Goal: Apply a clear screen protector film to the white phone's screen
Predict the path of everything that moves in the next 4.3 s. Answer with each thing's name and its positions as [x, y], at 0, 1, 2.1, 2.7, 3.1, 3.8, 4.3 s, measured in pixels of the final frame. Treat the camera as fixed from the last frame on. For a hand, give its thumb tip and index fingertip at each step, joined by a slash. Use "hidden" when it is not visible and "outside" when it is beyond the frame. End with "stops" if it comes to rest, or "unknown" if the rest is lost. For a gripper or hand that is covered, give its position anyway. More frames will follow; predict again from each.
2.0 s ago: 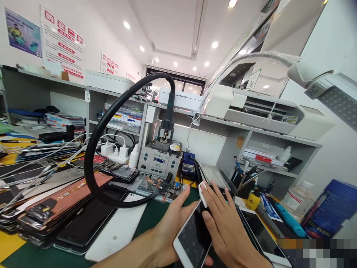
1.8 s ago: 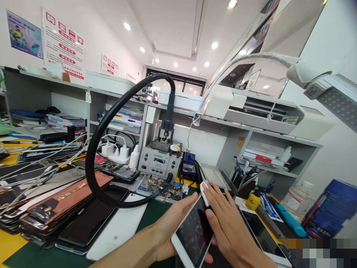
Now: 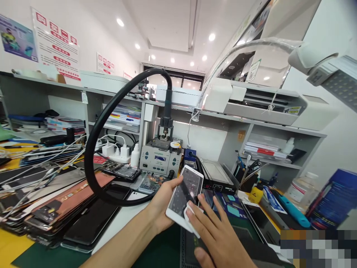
white smartphone: hidden [197, 205] [189, 203] [187, 195] [186, 196] [193, 205] [196, 207]
white cleaning wipe: [190, 220] [183, 216] [208, 191] [187, 224] [183, 225] [178, 234] [182, 219]
right hand: [195, 244]/[188, 211] [184, 238]/[179, 204] [213, 205]/[208, 182] [188, 252]/[181, 213] [186, 255]/[176, 218] [173, 262]/[169, 222] [181, 248]/[177, 208]

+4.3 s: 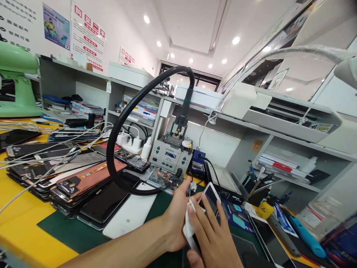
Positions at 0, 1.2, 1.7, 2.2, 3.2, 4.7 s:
white smartphone: [205, 209] [197, 204] [191, 192] [194, 197] [199, 208] [203, 225]
white cleaning wipe: [190, 218] [216, 198] [194, 227] [182, 230] [216, 197] [196, 216]
left hand: [192, 177]/[213, 193] [198, 184]/[210, 191] [191, 177]/[203, 182] unknown
right hand: [186, 246]/[187, 207] [217, 215]/[214, 191] [192, 251]/[191, 212] [178, 260]/[177, 217] [217, 212]/[213, 188] [196, 242]/[193, 205]

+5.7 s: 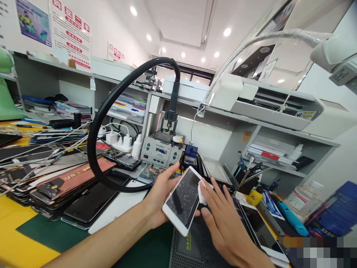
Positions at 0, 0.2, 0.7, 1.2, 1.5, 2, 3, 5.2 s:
white smartphone: [185, 199] [180, 195] [187, 198] [190, 217] [190, 224] [185, 201] [190, 199] [180, 189]
white cleaning wipe: [202, 192] [190, 203] [173, 224] [185, 206] [200, 188] [205, 189] [170, 228] [172, 214]
left hand: [181, 164]/[197, 175] [177, 163]/[191, 173] [181, 169]/[196, 179] [187, 174]/[205, 188] [191, 175]/[210, 189] [182, 164]/[200, 175] [181, 171]/[198, 183] [174, 163]/[192, 173]
right hand: [203, 210]/[199, 185] [190, 228]/[186, 196] [168, 257]/[167, 213] [183, 232]/[181, 196] [202, 208]/[198, 182] [207, 206]/[202, 182] [169, 249]/[164, 216] [167, 231]/[166, 211]

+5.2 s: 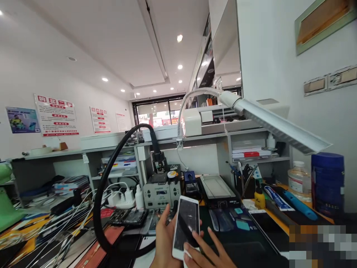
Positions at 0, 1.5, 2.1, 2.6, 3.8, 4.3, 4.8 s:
white smartphone: [186, 227] [189, 231] [197, 231] [204, 244] [182, 223] stops
white cleaning wipe: [187, 258] [201, 239] [183, 262] [208, 215] outside outside outside
left hand: [173, 203]/[192, 205] [180, 206]/[194, 207] [180, 209]/[201, 211] [189, 213]/[211, 217] [169, 203]/[183, 204] [173, 203]/[185, 204] [175, 206]/[186, 206]
right hand: outside/[180, 258] [207, 264]/[194, 226] outside/[177, 261] [210, 230]/[201, 205] [217, 236]/[228, 264] [229, 210]/[250, 225] [235, 221]/[237, 224]

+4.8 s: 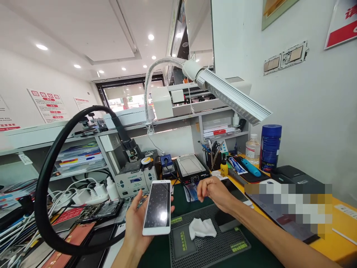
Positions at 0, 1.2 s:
white smartphone: [158, 206] [196, 252]
left hand: [147, 191]/[160, 189] [177, 209]/[185, 221]
right hand: [202, 192]/[203, 194] [198, 182]/[197, 176]

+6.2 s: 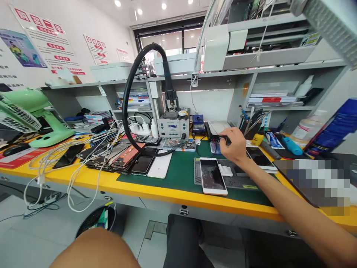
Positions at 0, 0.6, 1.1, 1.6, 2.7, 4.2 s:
white smartphone: [212, 176] [212, 176] [212, 176] [212, 176] [210, 174] [203, 168]
right hand: [223, 139]/[219, 136] [228, 140]/[223, 140] [223, 142]/[222, 143] [227, 202]/[223, 175] [218, 190]/[217, 173] [200, 175]/[201, 178]

